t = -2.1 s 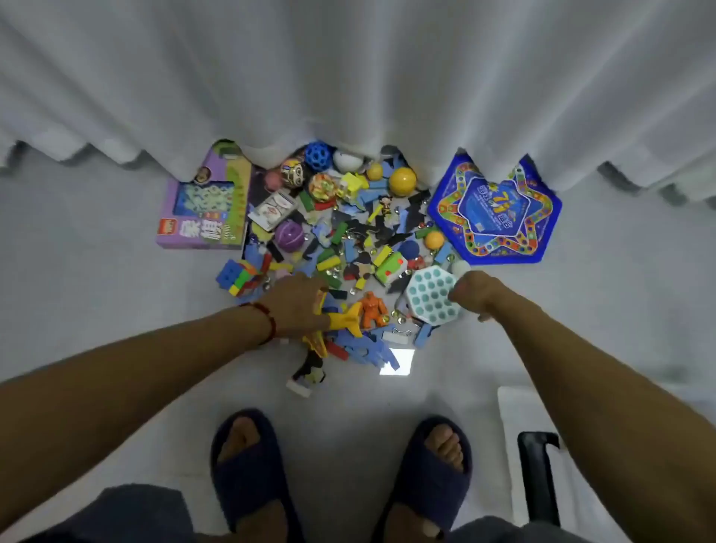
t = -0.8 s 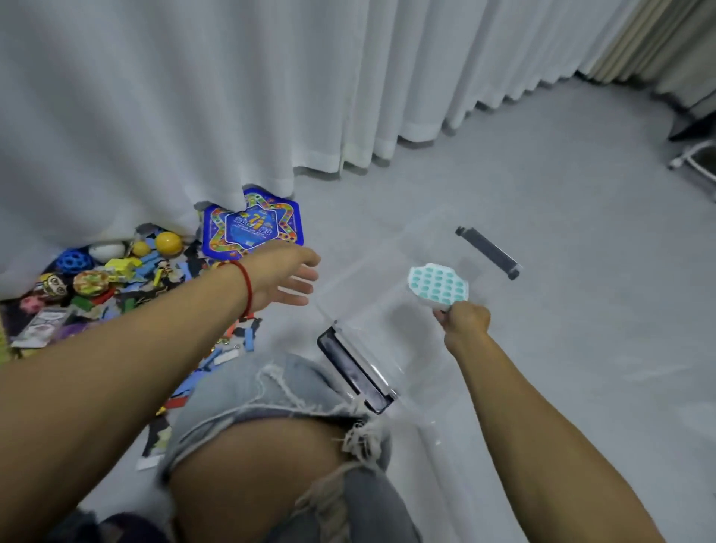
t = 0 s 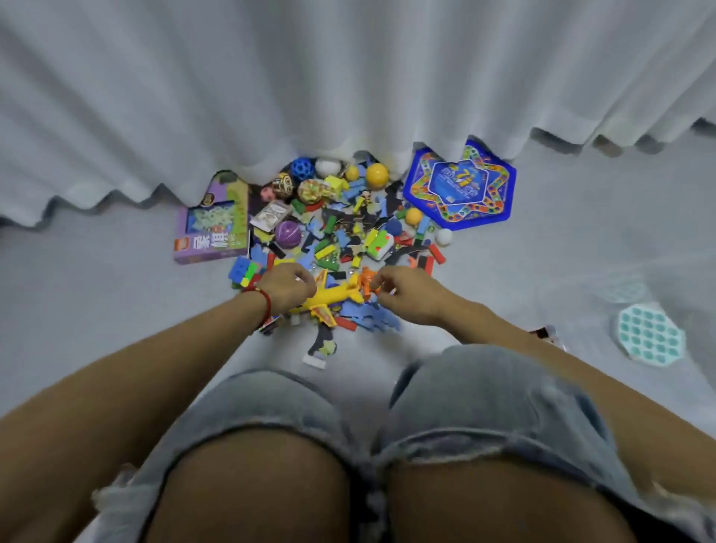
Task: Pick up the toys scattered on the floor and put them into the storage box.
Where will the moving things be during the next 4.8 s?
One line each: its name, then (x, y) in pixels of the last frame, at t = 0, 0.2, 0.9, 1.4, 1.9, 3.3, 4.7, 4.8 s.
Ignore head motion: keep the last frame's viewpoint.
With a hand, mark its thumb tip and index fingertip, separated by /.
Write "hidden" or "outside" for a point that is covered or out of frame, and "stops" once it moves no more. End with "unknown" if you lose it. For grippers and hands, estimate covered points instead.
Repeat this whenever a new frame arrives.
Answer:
yellow toy airplane: (328, 298) (328, 295) (421, 244) (649, 350) (605, 349) stops
white-edged Rubik's cube: hidden (267, 315) (267, 315) (267, 315) (267, 315) (266, 295) (566, 343) (566, 343)
bright multicolored puzzle cube: (245, 272) (245, 272) (245, 272) (245, 272) (245, 272) (297, 256) hidden hidden
left hand: (313, 284)/(313, 288) (323, 304)/(318, 287) (383, 231)/(382, 198) (592, 242)/(573, 241) (294, 242)/(287, 249) (256, 274)/(257, 285) (338, 254)/(340, 256) (339, 270)/(343, 267)
right hand: (380, 293)/(374, 287) (353, 298)/(347, 270) (445, 273)/(451, 252) (657, 372)/(660, 369) (462, 224)/(452, 230) (283, 268)/(301, 246) (428, 262)/(424, 268) (411, 274)/(412, 273)

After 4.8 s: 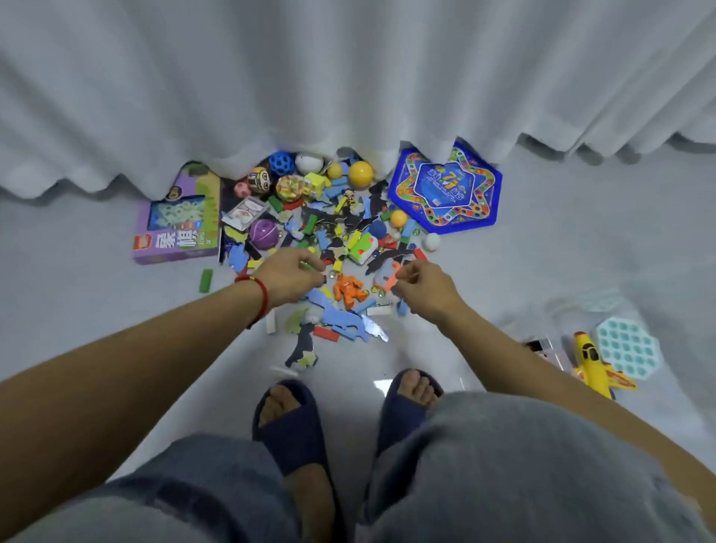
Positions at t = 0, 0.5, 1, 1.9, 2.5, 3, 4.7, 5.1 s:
green and white toy car: (362, 247) (371, 246) (419, 248) (469, 327) (507, 386) hidden hidden hidden
orange and gray toy car: (388, 274) (385, 261) (460, 260) (491, 326) (511, 370) hidden hidden hidden
orange action figure: (350, 290) (350, 290) (350, 290) (350, 290) (350, 290) (350, 290) hidden (366, 255)
blue dolphin puzzle piece: (354, 324) (354, 324) (354, 324) (354, 324) (346, 316) (340, 310) (296, 326) (308, 312)
white wooden block: (288, 373) (288, 373) (288, 373) (288, 373) hidden hidden (285, 323) (293, 312)
left hand: (320, 276)/(324, 272) (371, 258)/(366, 233) (424, 248)/(430, 242) (310, 302)/(312, 306) (313, 381)/(293, 342) (308, 351)/(298, 335) (276, 294)/(296, 300) (288, 279)/(310, 285)
right hand: (397, 282)/(398, 279) (375, 281)/(390, 260) (486, 245)/(470, 238) (430, 301)/(421, 303) (336, 344)/(341, 309) (337, 312)/(338, 297) (331, 291)/(329, 262) (349, 265)/(356, 254)

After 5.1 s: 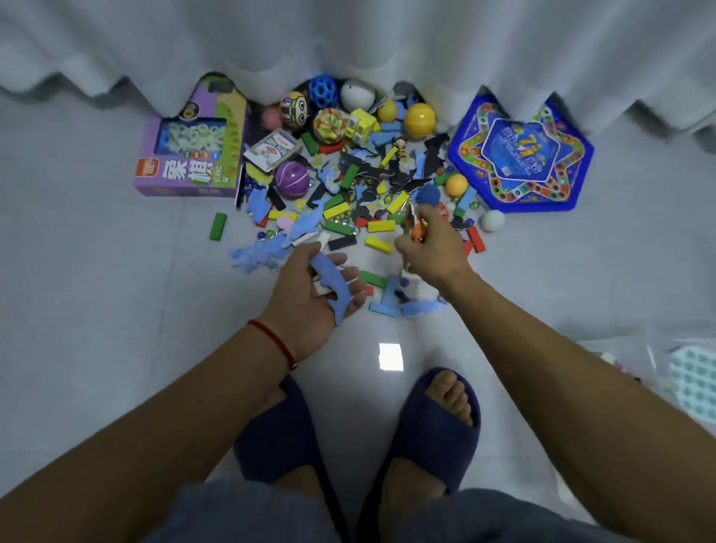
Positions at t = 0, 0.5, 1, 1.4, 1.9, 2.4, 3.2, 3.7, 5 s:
orange action figure: (417, 228) outside outside stops
blue dolphin puzzle piece: (333, 284) outside outside stops
white wooden block: (321, 288) outside hidden hidden hidden hidden hidden hidden hidden
purple ball: (292, 179) (292, 179) (292, 179) (292, 179) (292, 179) (305, 175) outside hidden hidden
large yellow ball: (420, 120) (420, 120) (420, 120) (420, 120) (420, 120) (422, 110) outside hidden hidden
left hand: (320, 246)/(345, 257) outside unknown
right hand: (395, 237)/(405, 225) outside outside (701, 291)/(652, 283) (410, 205)/(412, 193) (410, 157)/(411, 108) outside outside (360, 138)/(352, 104)

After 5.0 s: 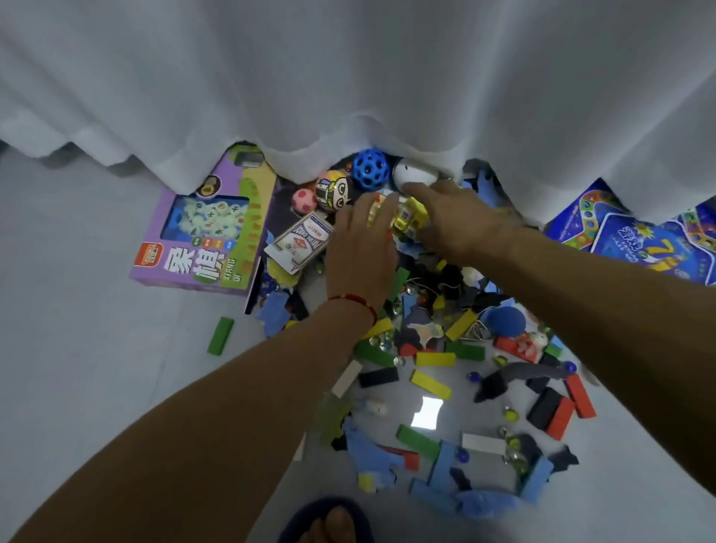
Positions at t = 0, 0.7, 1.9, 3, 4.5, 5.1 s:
multicolored patterned ball: (383, 209) (524, 247) outside stops
boxy yellow toy vehicle: (411, 215) outside hidden hidden hidden hidden
small dark blue ball: (506, 321) (506, 321) (506, 321) (498, 304) outside outside
playing card box: (300, 242) (300, 242) (300, 242) (300, 242) hidden (314, 233)
left hand: (384, 243)/(385, 197) outside/(610, 251) outside (529, 322)/(522, 296) (608, 372)/(573, 378) (305, 268)/(299, 250)
right hand: (415, 234)/(408, 187) outside outside (536, 310)/(560, 284) unknown

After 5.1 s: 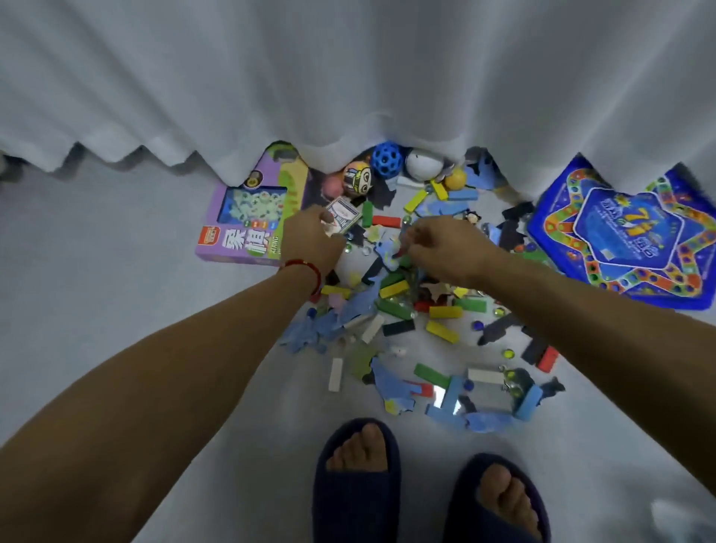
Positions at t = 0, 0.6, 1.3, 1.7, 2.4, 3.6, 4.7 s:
playing card box: (341, 214) (339, 215) outside hidden hidden hidden hidden
egg-shaped cartoon doll: (357, 178) (354, 181) outside outside outside stops
red wooden block: (422, 390) (422, 390) (422, 390) (422, 390) (422, 390) (422, 390) (455, 400)
light blue wooden block: (528, 403) (528, 403) (528, 403) (528, 403) (528, 403) (528, 403) (538, 392)
left hand: (338, 238)/(332, 225) (349, 230)/(326, 198) outside unknown
right hand: (407, 244)/(404, 243) (362, 185)/(358, 162) outside unknown

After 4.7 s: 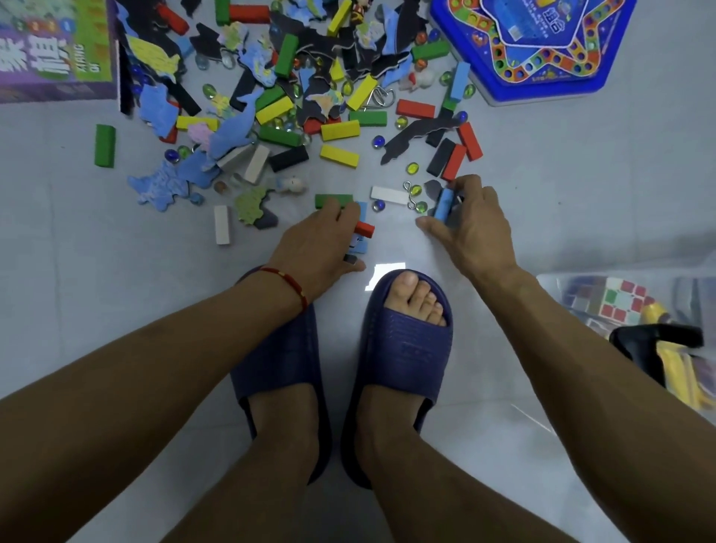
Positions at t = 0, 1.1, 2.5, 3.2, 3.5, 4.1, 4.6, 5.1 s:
red wooden block: (362, 228) (324, 191) hidden hidden hidden hidden hidden hidden
light blue wooden block: (357, 246) (342, 234) hidden hidden hidden hidden hidden hidden
light blue wooden block: (361, 213) (361, 213) (361, 213) (365, 205) (368, 196) (358, 186) (344, 209) (326, 222)
bunch of red and black blocks: (454, 157) (454, 157) (454, 157) (458, 141) (457, 152) (377, 210) (354, 236) (337, 241)
left hand: (363, 262)/(350, 219) (353, 202)/(350, 212) outside/(512, 18) (374, 218)/(353, 186) (351, 197)/(352, 173) (357, 194)/(386, 184) (348, 190)/(371, 210) (330, 198)/(355, 210)
right hand: (418, 217)/(453, 190) (439, 205)/(453, 200) outside (435, 149)/(473, 132) (430, 159)/(464, 135) (367, 200)/(367, 184) (483, 245)/(494, 228) (416, 211)/(421, 180)

